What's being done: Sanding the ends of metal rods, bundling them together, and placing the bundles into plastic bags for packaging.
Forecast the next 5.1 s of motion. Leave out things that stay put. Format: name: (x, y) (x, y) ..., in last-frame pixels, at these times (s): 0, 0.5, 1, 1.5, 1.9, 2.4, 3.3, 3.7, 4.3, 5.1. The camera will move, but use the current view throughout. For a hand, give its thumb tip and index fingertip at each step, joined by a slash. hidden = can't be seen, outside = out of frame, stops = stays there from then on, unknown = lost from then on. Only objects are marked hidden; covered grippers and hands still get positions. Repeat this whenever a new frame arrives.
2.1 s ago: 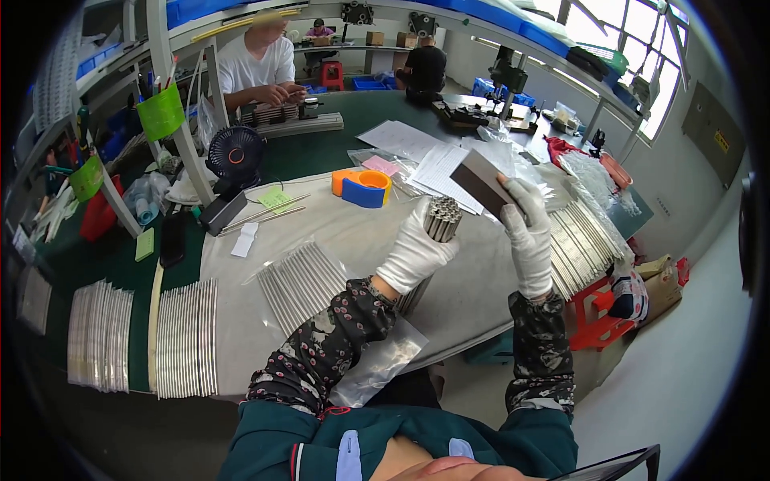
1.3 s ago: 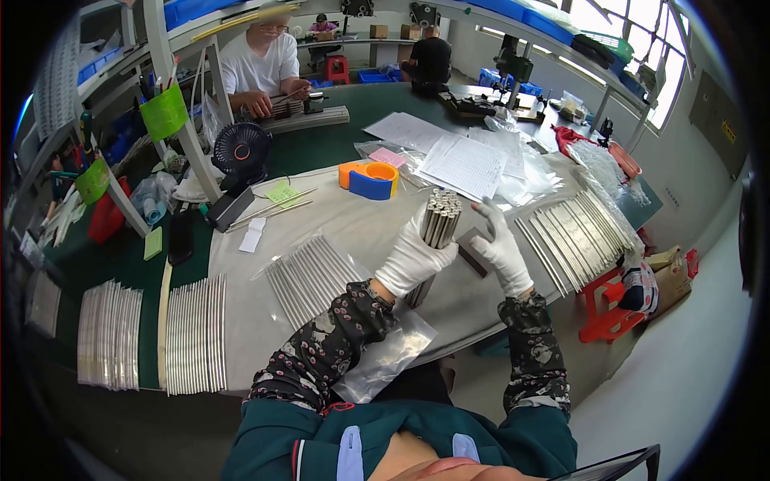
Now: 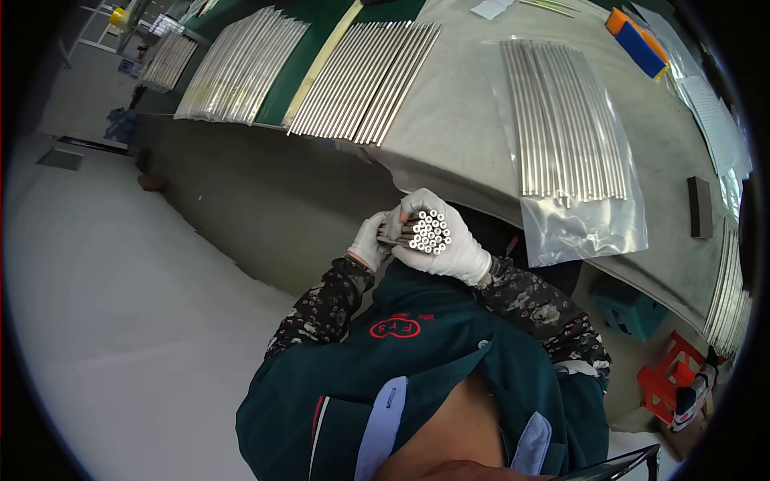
bundle of metal rods: (419, 233) (422, 250) (417, 250) (416, 248) (407, 244) (401, 211) hidden (731, 246) (714, 222) (707, 205)
dark brown sanding block: (699, 207) (699, 207) (699, 207) (699, 207) (699, 207) (699, 207) (699, 207) (699, 207) hidden (694, 237)
left hand: (384, 211)/(397, 211) (402, 236)/(413, 237) (393, 242)/(405, 241) (388, 241)/(399, 245) (367, 233)/(375, 236) (366, 121)/(353, 119) unknown
right hand: (395, 256)/(404, 222) (406, 256)/(409, 234) (402, 259)/(403, 237) (403, 259)/(404, 230) (416, 261)/(405, 231) (431, 312)/(417, 280) (636, 229)/(656, 210) (667, 272)/(677, 257) unknown

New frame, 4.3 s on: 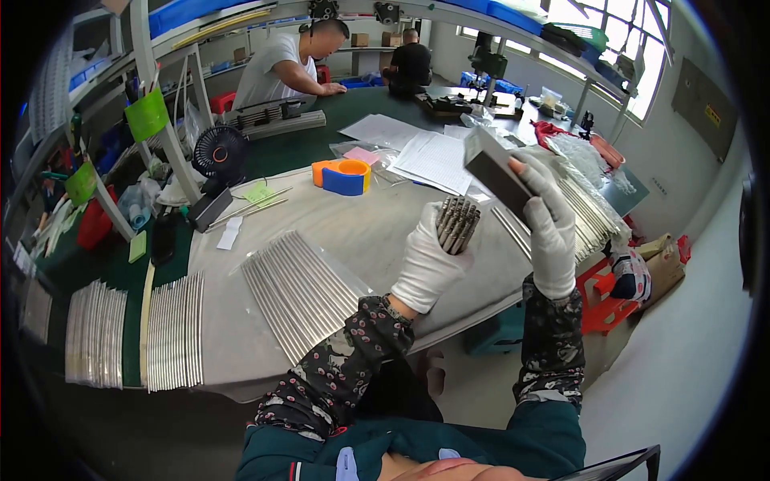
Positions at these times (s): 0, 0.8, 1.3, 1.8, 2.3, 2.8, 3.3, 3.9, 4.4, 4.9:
bundle of metal rods: (454, 233) (432, 236) (430, 302) (417, 371) (407, 376) (406, 375) (330, 310) (315, 290) hidden hidden
dark brown sanding block: (499, 176) (465, 252) (460, 244) stops
clear plastic bag of rods: (307, 301) (307, 301) (307, 301) (307, 301) (306, 304) (296, 300) (280, 299) (292, 295) (347, 295) (342, 296)
left hand: (469, 241)/(454, 210) (452, 235)/(440, 202) (427, 315)/(392, 262) (363, 371)/(352, 352) (346, 361)/(335, 362) (331, 334)/(325, 343) (361, 345)/(346, 344) (341, 352)/(333, 354) (379, 377)/(366, 383) (340, 351)/(327, 320)
right hand: (527, 198)/(513, 167) (455, 263)/(459, 230) (434, 375)/(425, 352) (451, 436)/(444, 422) (443, 439)/(438, 425) (440, 436)/(436, 422) (367, 364)/(360, 356) (321, 280)/(316, 251) (381, 299)/(398, 264) (347, 364)/(333, 321)

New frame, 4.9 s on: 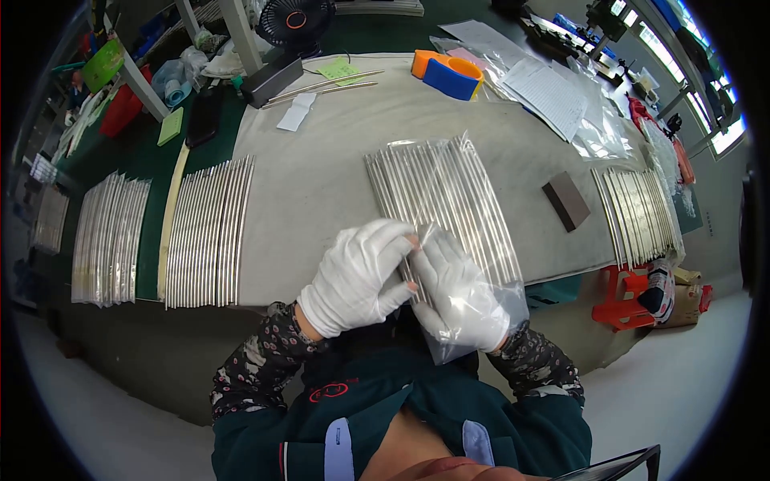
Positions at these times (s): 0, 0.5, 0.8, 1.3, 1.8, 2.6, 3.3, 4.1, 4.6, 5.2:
left hand: (423, 293)/(413, 248) (423, 316)/(425, 236) (442, 314)/(443, 233) (413, 318)/(423, 239) (434, 271)/(420, 214) (423, 273)/(412, 216) (398, 290)/(391, 240) (390, 274)/(384, 239) (408, 284)/(413, 228) (420, 299)/(422, 230)
right hand: (419, 304)/(417, 249) (446, 319)/(445, 275) (462, 304)/(481, 257) (441, 306)/(426, 285) (441, 299)/(431, 272) (471, 295)/(487, 259) (486, 310)/(513, 277) (454, 274)/(451, 236) (432, 328)/(422, 268) (437, 337)/(429, 277)

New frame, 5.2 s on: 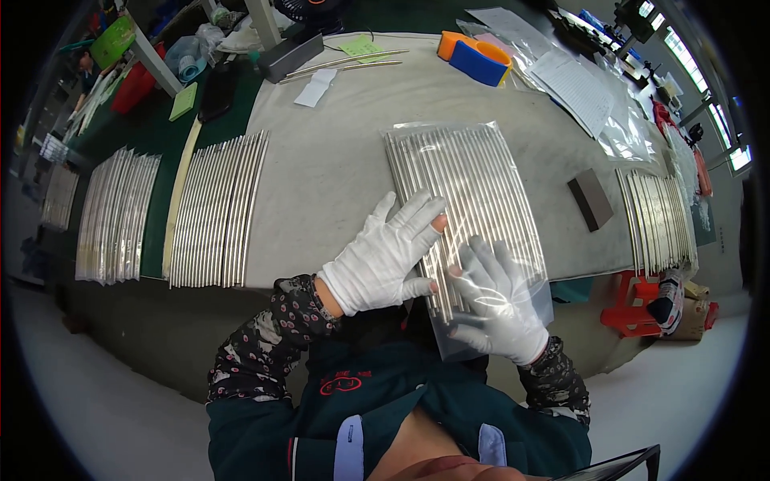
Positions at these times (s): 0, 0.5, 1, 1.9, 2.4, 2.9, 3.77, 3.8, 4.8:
clear plastic bag of rods: (469, 228) (467, 230) (460, 221) (456, 235) (459, 241) (465, 241) (456, 238) (456, 238) (470, 235)
left hand: (442, 291)/(449, 218) (440, 279)/(444, 215) (433, 273)/(441, 208) (412, 306)/(430, 319) (395, 325)/(401, 344) (370, 317)/(354, 335) (498, 258)/(517, 212) (497, 257)/(517, 211) (424, 332)/(441, 265)
right hand: (455, 332)/(453, 268) (432, 323)/(436, 259) (427, 285)/(452, 228) (506, 313)/(493, 328) (480, 347)/(472, 346) (538, 287)/(507, 296) (510, 290)/(497, 309) (511, 285)/(498, 303) (412, 307)/(399, 291)

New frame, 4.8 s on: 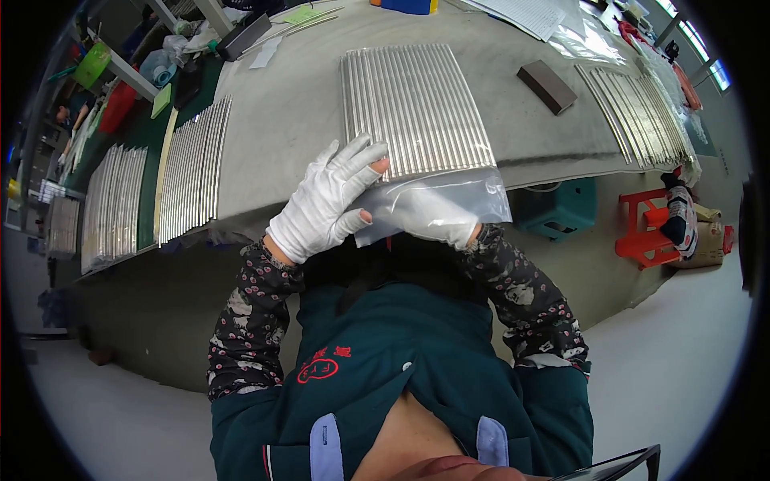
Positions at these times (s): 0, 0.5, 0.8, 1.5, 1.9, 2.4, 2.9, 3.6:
left hand: (378, 225)/(388, 161) (404, 275)/(409, 237) (391, 240)/(410, 227) (388, 237)/(392, 239) stops
right hand: (380, 221)/(365, 211) (479, 185)/(475, 191) (495, 175)/(507, 163) (489, 171)/(503, 155) (483, 173)/(499, 155) (479, 174)/(497, 154) (471, 177)/(492, 153) (461, 177)/(484, 151)

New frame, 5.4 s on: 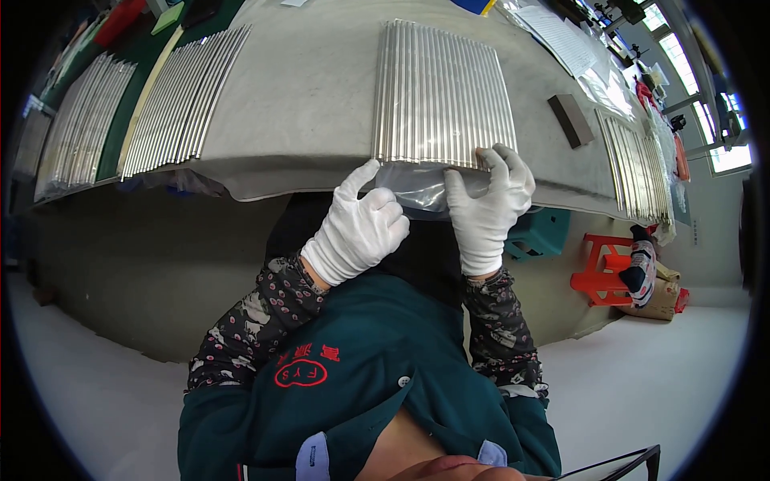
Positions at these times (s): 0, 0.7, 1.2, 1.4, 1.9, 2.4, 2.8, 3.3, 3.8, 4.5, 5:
right hand: (452, 176)/(483, 152) (445, 173)/(476, 150) (443, 171)/(472, 149) (441, 170)/(470, 148) (435, 167)/(466, 147) (432, 169)/(463, 147) (430, 168)/(460, 143) (425, 168)/(457, 142) (420, 167)/(451, 140) (410, 169)/(442, 140) (393, 169)/(424, 137)

